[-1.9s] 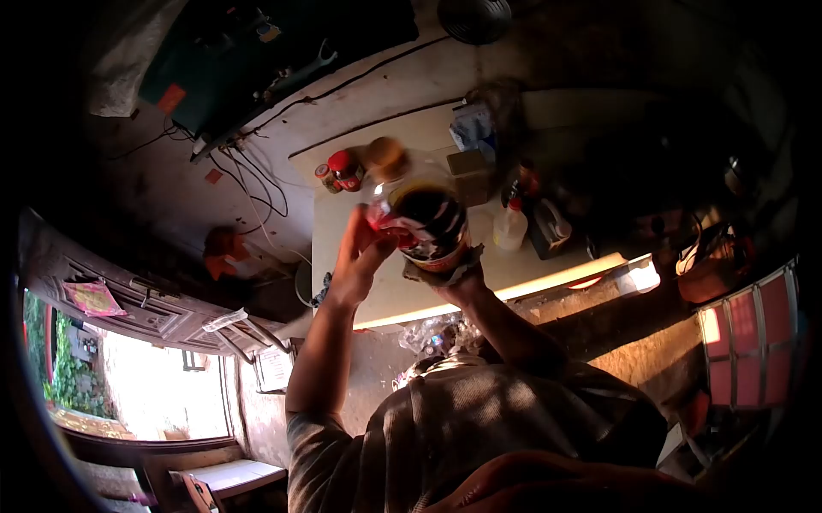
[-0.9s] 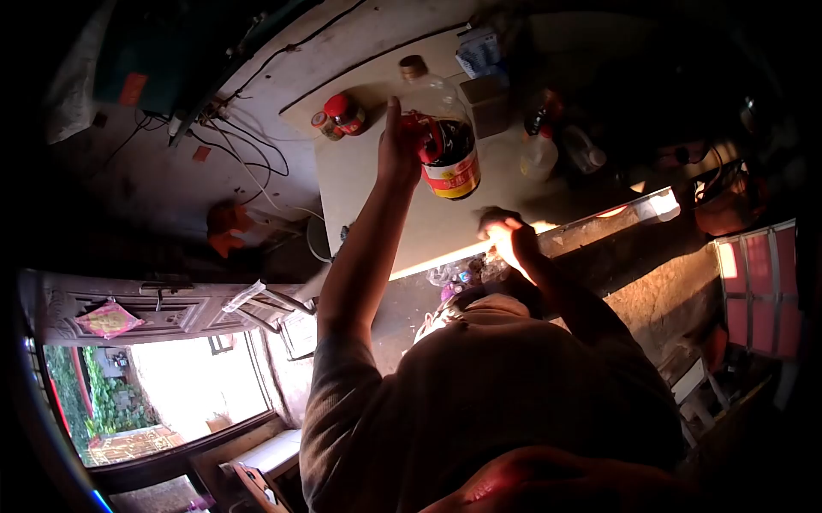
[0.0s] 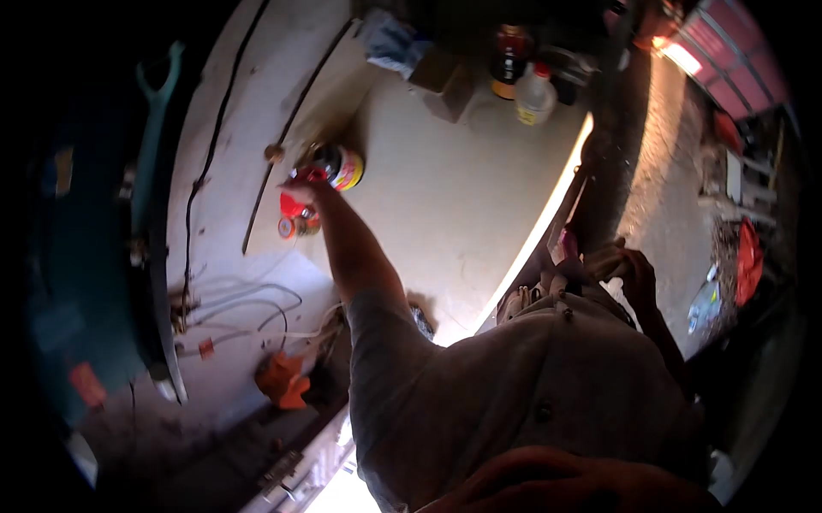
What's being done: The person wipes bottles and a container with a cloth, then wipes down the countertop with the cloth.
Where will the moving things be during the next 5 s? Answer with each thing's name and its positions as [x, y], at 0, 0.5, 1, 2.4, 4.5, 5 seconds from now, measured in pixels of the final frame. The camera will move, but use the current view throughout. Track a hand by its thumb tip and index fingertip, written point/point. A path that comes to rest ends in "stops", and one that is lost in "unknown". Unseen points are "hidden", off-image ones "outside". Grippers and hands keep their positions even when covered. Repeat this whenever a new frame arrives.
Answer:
translucent white jug with red cap: [534, 96] [534, 96] [536, 94] [514, 353] [533, 310] [559, 328]
grey-brown wiping cloth: [604, 263] [601, 226] [631, 113] [553, 286] [595, 302] [585, 316]
left hand: [279, 182]/[292, 172] [313, 179]/[312, 171] [558, 89]/[527, 72] [470, 423]/[449, 388] [614, 340]/[533, 307] [597, 302]/[559, 283]
right hand: [625, 262]/[623, 251] [627, 228]/[617, 224] [640, 113]/[622, 107] [524, 304]/[493, 307] [552, 340]/[513, 321] [576, 319]/[553, 314]

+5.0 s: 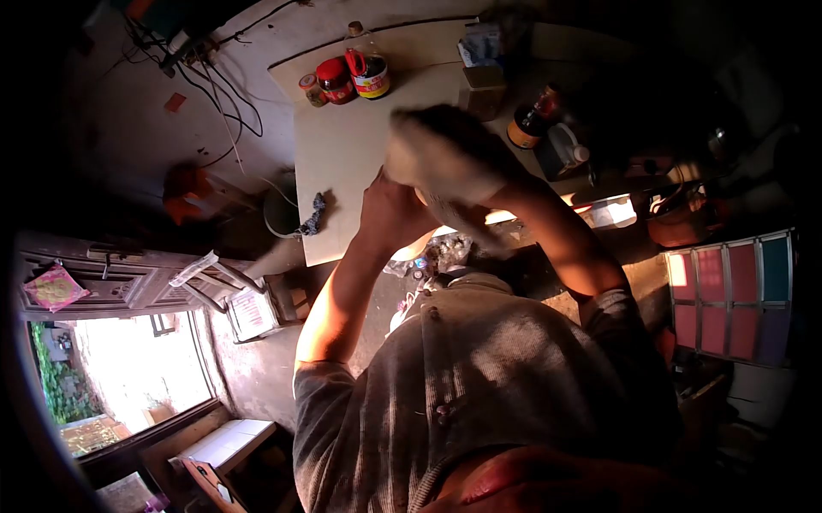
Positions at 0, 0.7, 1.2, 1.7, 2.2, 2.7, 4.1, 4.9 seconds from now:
translucent white jug with red cap: [411, 231] [413, 200] [422, 191] [436, 213] [400, 201] [402, 187] [383, 151] [401, 163]
grey-brown wiping cloth: [437, 160] [434, 183] [517, 147] [471, 166] [482, 211] [441, 143] [470, 177] [413, 244]
left hand: [451, 207]/[436, 159] [437, 211]/[412, 163] [437, 213]/[408, 179] [455, 229]/[438, 182] [399, 194]/[396, 157] [388, 193]/[393, 134] [302, 129]/[321, 108] [300, 133]/[344, 80]
right hand: [430, 161]/[421, 127] [449, 184]/[421, 147] [547, 105]/[514, 96] [457, 180]/[452, 152] [485, 213]/[469, 184] [427, 189]/[424, 155] [452, 211]/[433, 182] [417, 189]/[419, 147]

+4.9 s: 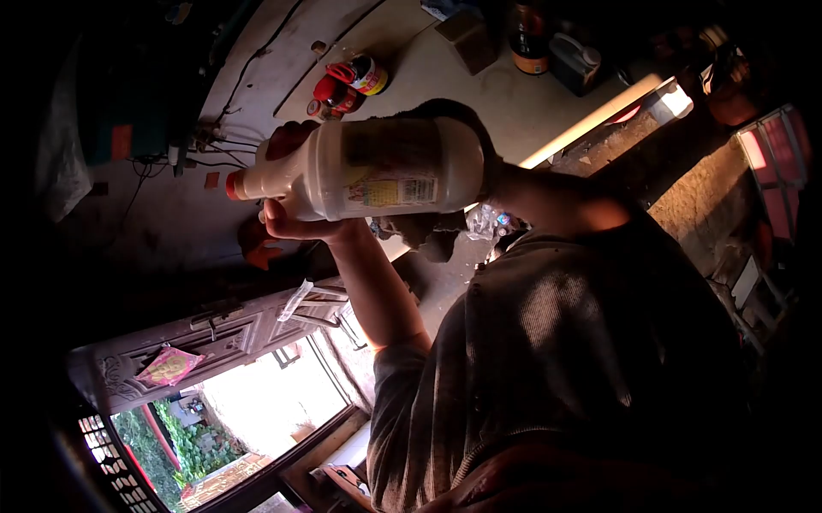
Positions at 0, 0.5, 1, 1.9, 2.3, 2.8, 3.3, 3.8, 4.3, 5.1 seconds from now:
translucent white jug with red cap: [372, 168] [326, 153] [345, 170] [329, 229] [313, 200] [324, 220] [309, 240] [320, 244] [338, 244] [406, 207]
grey-brown wiping cloth: [430, 228] [460, 124] [424, 161] [376, 281] [354, 227] [358, 262] [354, 237] [363, 249] [442, 172] [449, 215]
left hand: [261, 203]/[278, 139] [279, 165]/[285, 137] [272, 174]/[285, 149] [283, 231]/[295, 207] [296, 220]/[310, 190] [301, 233]/[312, 206] [295, 248]/[314, 238] [316, 254]/[316, 234] [288, 249]/[299, 236] [309, 250]/[267, 205]
right hand: [413, 176]/[396, 138] [448, 126]/[431, 130] [395, 124]/[376, 141] [297, 212]/[278, 197] [366, 238]/[342, 221] [380, 272]/[361, 261] [378, 267]/[355, 263] [357, 256]/[338, 203] [417, 165]/[409, 138] [433, 179]/[405, 178]

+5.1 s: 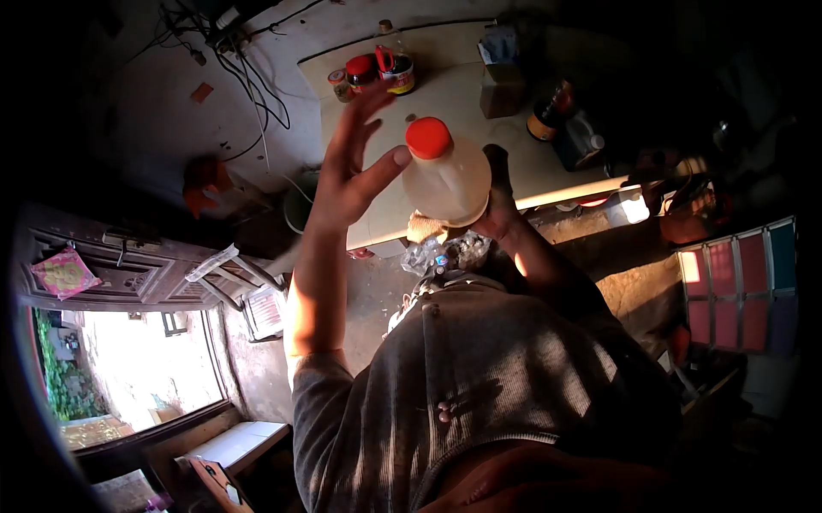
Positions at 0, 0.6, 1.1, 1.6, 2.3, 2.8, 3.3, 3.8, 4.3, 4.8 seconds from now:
translucent white jug with red cap: [444, 177] [419, 188] [415, 198] [408, 184] [411, 186] [410, 187] [409, 191] [416, 143] [439, 61] [428, 56]
grey-brown wiping cloth: [482, 199] [433, 243] [443, 134] [477, 142] [455, 152] [453, 152] [442, 164] [501, 212] [559, 178] [564, 165]
left hand: [406, 142]/[375, 83] [440, 194]/[404, 110] [407, 180]/[404, 120] [407, 161]/[385, 121] [410, 169]/[383, 147] [411, 169]/[378, 149] [412, 174]/[393, 154] [424, 124]/[409, 115] [442, 51]/[426, 44] [426, 41]/[408, 30]
right hand: [491, 160]/[450, 155] [441, 172]/[412, 185] [406, 160]/[404, 130] [454, 134]/[437, 116] [430, 154]/[430, 147] [425, 154]/[430, 124] [413, 173]/[420, 144] [506, 216]/[502, 198] [560, 174]/[558, 178] [562, 173]/[559, 158]

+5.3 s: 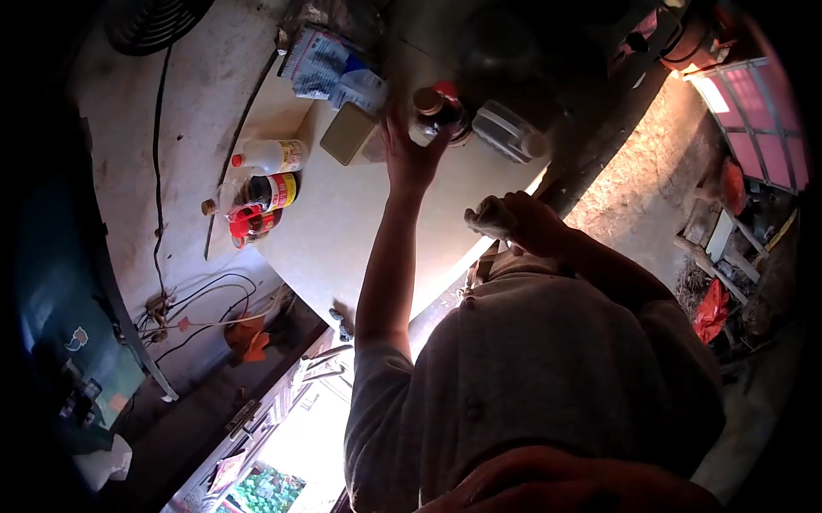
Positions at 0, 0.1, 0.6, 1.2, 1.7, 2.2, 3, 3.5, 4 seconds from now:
dark sauce bottle with orange label: [439, 113] [441, 114] [424, 163] [401, 290] [402, 285] [411, 285] [412, 304] [327, 336] [323, 334]
grey-brown wiping cloth: [489, 218] [499, 218] [510, 211] [459, 279] [402, 370] [398, 324] [357, 362] [368, 375] [344, 367]
left hand: [452, 130]/[403, 99] [456, 115]/[415, 88] [417, 156]/[393, 137] [386, 315]/[362, 310] [378, 332]/[371, 315] [365, 322]/[378, 309] [347, 359]/[373, 319] [323, 432]/[327, 389] [314, 422]/[324, 396]
right hand: [502, 229]/[486, 206] [509, 226]/[496, 209] [521, 219]/[518, 198] [452, 281]/[456, 267] [392, 372]/[380, 354] [370, 310]/[362, 303] [391, 372]/[364, 376] [394, 377]/[372, 383] [391, 376]/[370, 382]

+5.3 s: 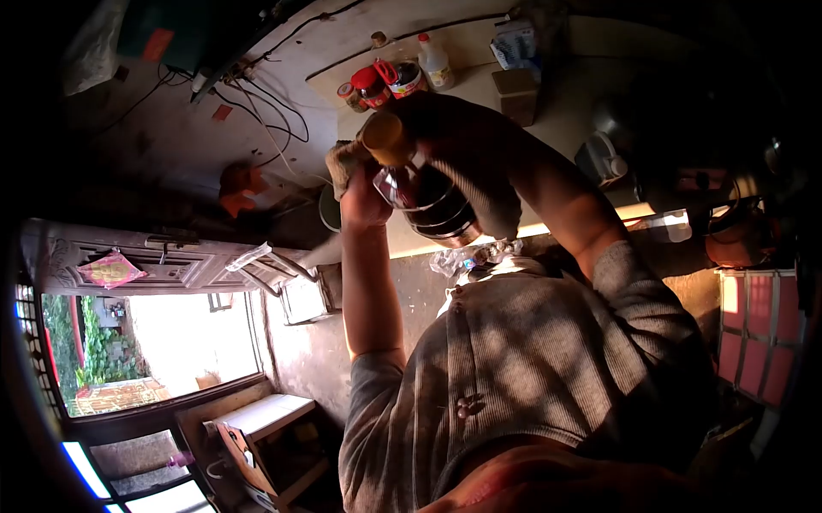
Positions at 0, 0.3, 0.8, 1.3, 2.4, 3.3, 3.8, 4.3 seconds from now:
dark sauce bottle with orange label: [421, 190] [417, 195] [400, 139] [427, 164] [419, 133] [433, 169] [403, 138] [427, 104]
grey-brown wiping cloth: [473, 167] [465, 170] [440, 129] [489, 162] [485, 140] [519, 149] [507, 176] [473, 140]
left hand: [351, 152]/[375, 126] [327, 149]/[364, 127] [349, 131]/[383, 143] [354, 141]/[386, 133] [331, 126]/[383, 136] [300, 98]/[379, 85] [270, 118]/[321, 128] [382, 78]/[411, 86]
right hand: [402, 181]/[363, 148] [411, 117]/[376, 128] [421, 189]/[422, 145] [439, 115]/[407, 107] [436, 193]/[463, 150] [442, 116]/[401, 121] [470, 143]/[448, 136] [442, 158]/[434, 144]

